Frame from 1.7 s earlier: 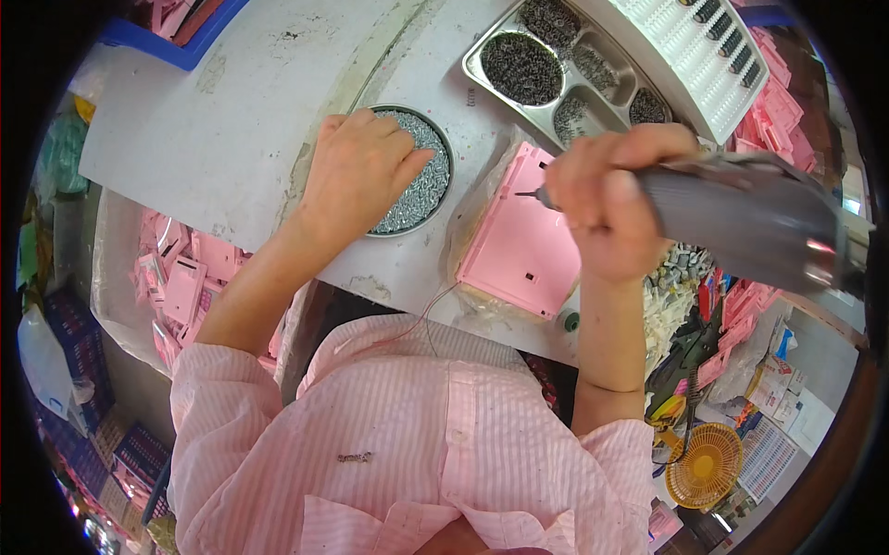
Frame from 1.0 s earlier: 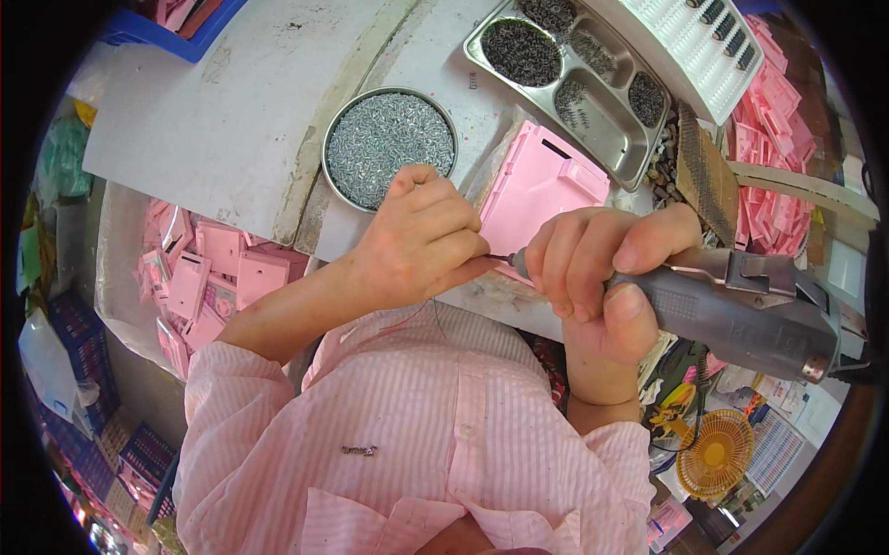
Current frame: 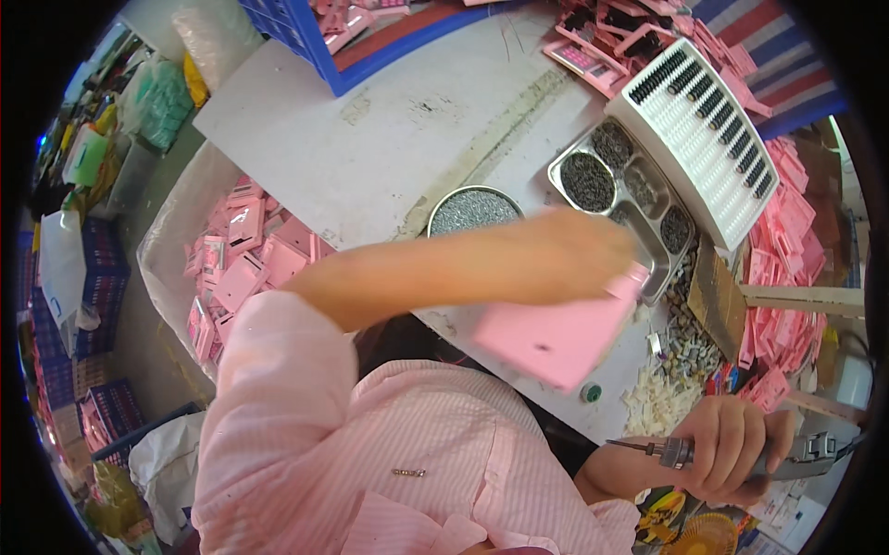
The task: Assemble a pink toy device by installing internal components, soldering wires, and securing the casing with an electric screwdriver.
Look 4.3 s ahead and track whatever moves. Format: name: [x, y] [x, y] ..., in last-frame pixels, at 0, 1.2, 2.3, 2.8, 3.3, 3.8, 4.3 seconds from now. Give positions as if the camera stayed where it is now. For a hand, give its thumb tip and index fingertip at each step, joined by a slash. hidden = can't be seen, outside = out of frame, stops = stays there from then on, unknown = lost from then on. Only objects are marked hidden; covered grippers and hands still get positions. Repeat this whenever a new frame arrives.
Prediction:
gray electric screwdriver: [743, 456] [753, 362] hidden hidden [772, 286] stops
open pink toy panel with circuit board and wires: hidden hidden [586, 331] [588, 312] stops
left hand: [603, 298]/[620, 268] outside [593, 272]/[625, 234] [528, 345]/[544, 333] [574, 359]/[577, 340] [597, 337]/[587, 326] [539, 385]/[555, 383]
right hand: [764, 493]/[772, 457] [712, 346]/[733, 322] [613, 325]/[597, 303] [606, 332]/[619, 322] [577, 363]/[615, 335] [618, 317]/[622, 318] [630, 397]/[637, 370]

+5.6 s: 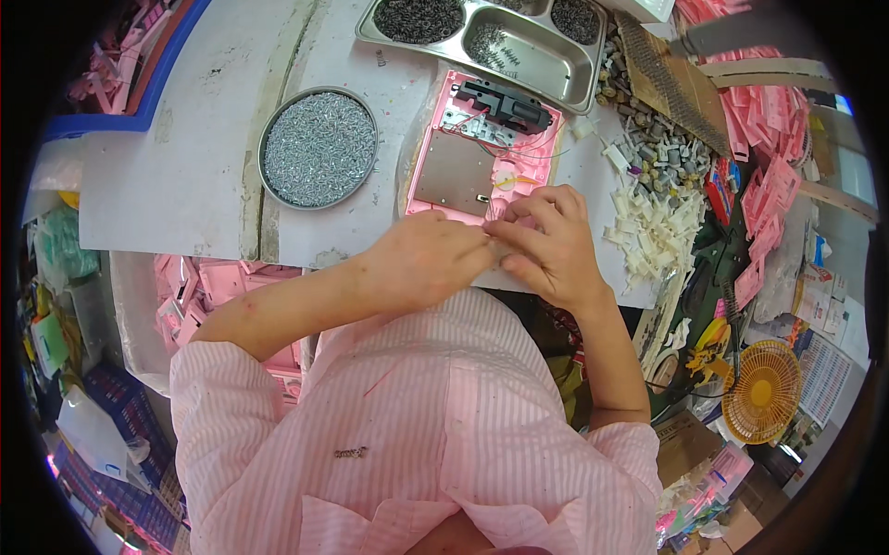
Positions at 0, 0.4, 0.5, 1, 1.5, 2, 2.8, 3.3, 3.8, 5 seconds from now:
white plastic latch: hidden hidden hidden hidden hidden hidden [584, 125] [584, 125] hidden [549, 111]
left hand: [467, 272]/[479, 259] [387, 223]/[375, 223] [387, 245]/[377, 249] [419, 235]/[419, 219] [414, 242]/[418, 227] [414, 246]/[426, 230] [423, 248]/[434, 229] [421, 247]/[433, 231] [435, 179]/[441, 164] [487, 118]/[490, 98]
right hand: [497, 265]/[493, 225] [446, 240]/[445, 213] [428, 236]/[429, 214] [448, 241]/[459, 222] outside outside [506, 225]/[519, 213] [509, 224]/[518, 209] [581, 144]/[582, 128] [514, 109]/[510, 119]

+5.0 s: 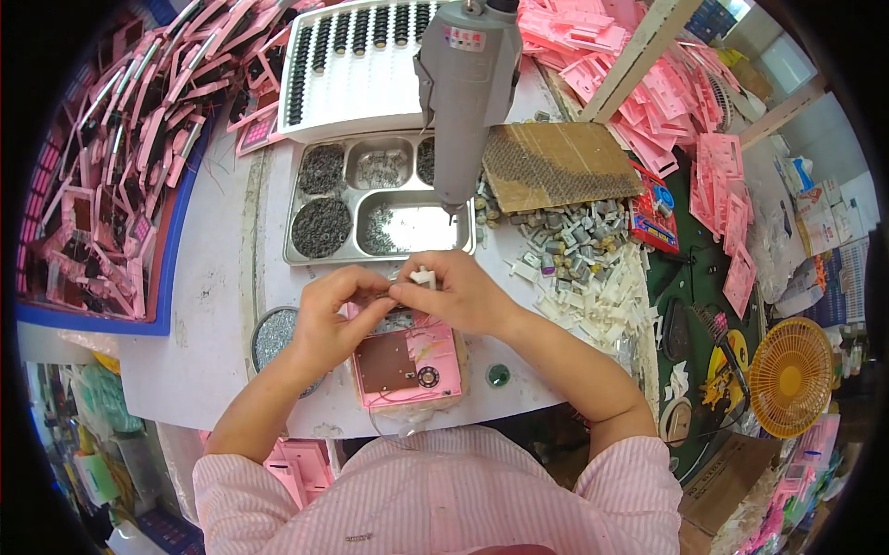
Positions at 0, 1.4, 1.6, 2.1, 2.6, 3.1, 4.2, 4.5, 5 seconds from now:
white plastic latch: [424, 279] [460, 354] [459, 352] [448, 355] [431, 381] [477, 334] [434, 344] stops
small metal spring: hidden [345, 370] [340, 370] [357, 372] [407, 380] hidden hidden hidden hidden
left hand: [386, 303]/[381, 287] [341, 380]/[343, 371] [336, 378]/[338, 366] [349, 376]/[356, 366] [395, 383]/[409, 375] [422, 365]/[417, 349] [417, 378]/[418, 365] [416, 381]/[418, 371] [446, 333]/[442, 314]
right hand: [394, 293]/[404, 295] [458, 370]/[460, 344] [454, 368]/[456, 343] [452, 374]/[448, 347] [441, 393]/[429, 373] [486, 342]/[488, 322] [447, 353]/[442, 336] [517, 293]/[516, 274] [486, 319]/[486, 298]

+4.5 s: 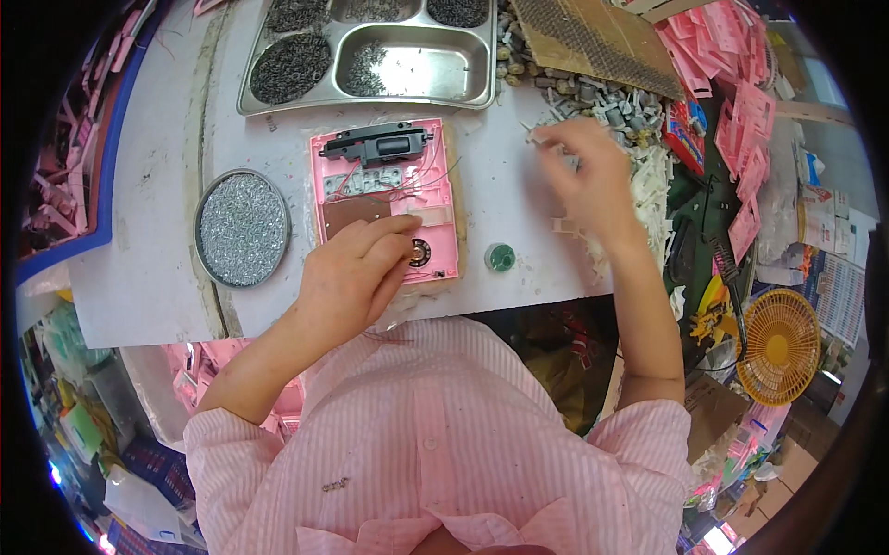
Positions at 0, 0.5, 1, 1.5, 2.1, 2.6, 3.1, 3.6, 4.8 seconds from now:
small silver motor: hidden [504, 171] [520, 219] [584, 206] [523, 248] [518, 250] [453, 271] [445, 290] [434, 176]
left hand: [400, 261]/[404, 249] [451, 200]/[448, 175] [490, 259]/[515, 238] [523, 29]/[510, 18] [453, 138]/[456, 117] [422, 296]/[428, 279] [427, 295]/[423, 256] [418, 298]/[412, 285] [361, 213]/[356, 206]
right hand: [535, 166]/[537, 143] [503, 189]/[502, 163] [524, 230]/[505, 193] [581, 234]/[573, 175] [526, 269]/[517, 232] [511, 271]/[507, 227] [452, 297]/[443, 246] [445, 300]/[447, 281] [439, 188]/[444, 163]

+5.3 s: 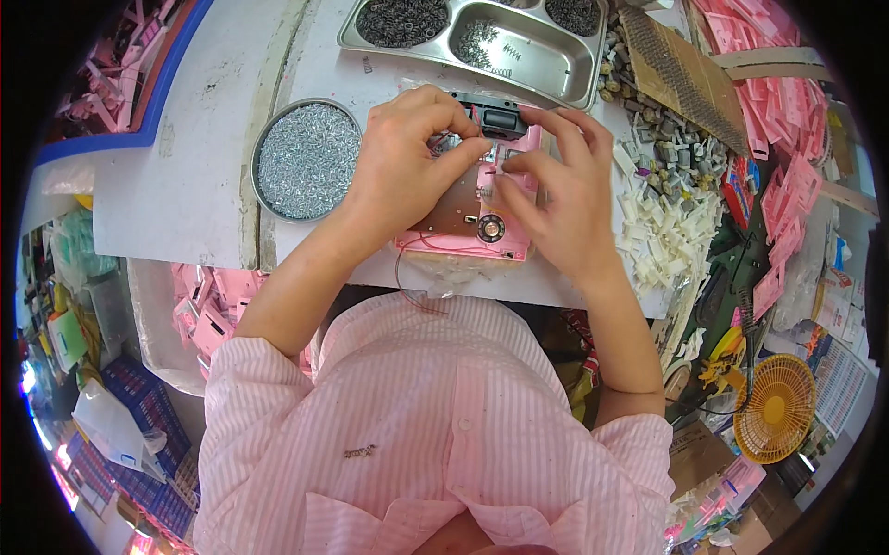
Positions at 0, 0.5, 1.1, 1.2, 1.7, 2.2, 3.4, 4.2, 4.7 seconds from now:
black soldering iron: hidden hidden hidden hidden hidden [749, 347] [598, 256] [579, 264] [598, 265]
left hand: [477, 145]/[462, 136] [488, 182]/[491, 164] [504, 183]/[512, 165] [503, 174]/[502, 166] [511, 168]/[510, 160] [460, 164]/[459, 159] [502, 174]/[501, 160] stops
right hand: [512, 178]/[518, 163] [517, 188]/[523, 181] [527, 179]/[535, 170] [529, 175]/[538, 167] [528, 175]/[535, 165] [716, 357]/[715, 355] [566, 251]/[593, 236] [549, 251]/[576, 242] [568, 253]/[599, 246]

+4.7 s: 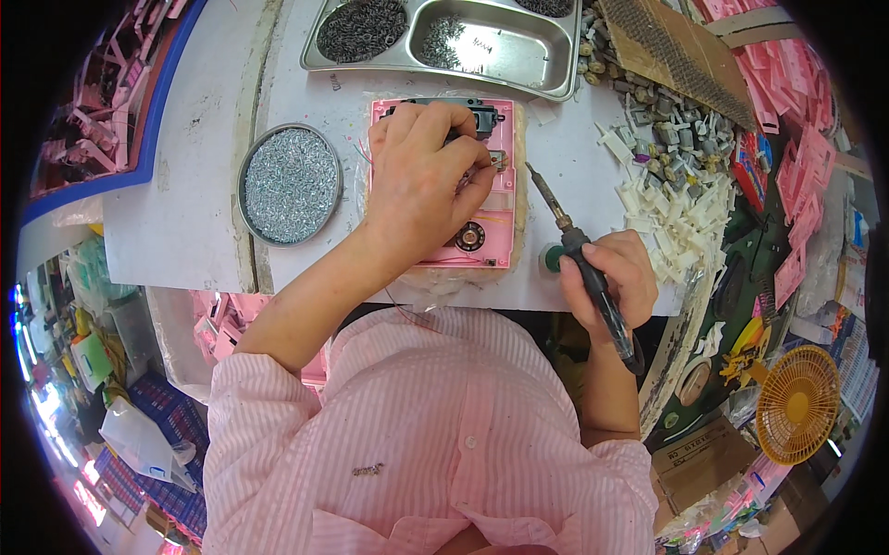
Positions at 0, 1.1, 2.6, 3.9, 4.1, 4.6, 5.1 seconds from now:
black soldering iron: [586, 269] [581, 254] [583, 253] [530, 164] [527, 166] [587, 231] [542, 232]
left hand: [483, 175]/[482, 161] [486, 167]/[480, 156] [484, 165]/[480, 157] [457, 172]/[451, 161] [454, 175]/[450, 164] [449, 153]/[435, 147] [440, 145]/[426, 143]
right hand: [559, 255]/[589, 246] [549, 237]/[573, 224] [555, 236]/[575, 226] [474, 163]/[493, 98] [473, 165]/[490, 101] [553, 214]/[584, 177] [517, 222]/[531, 193]

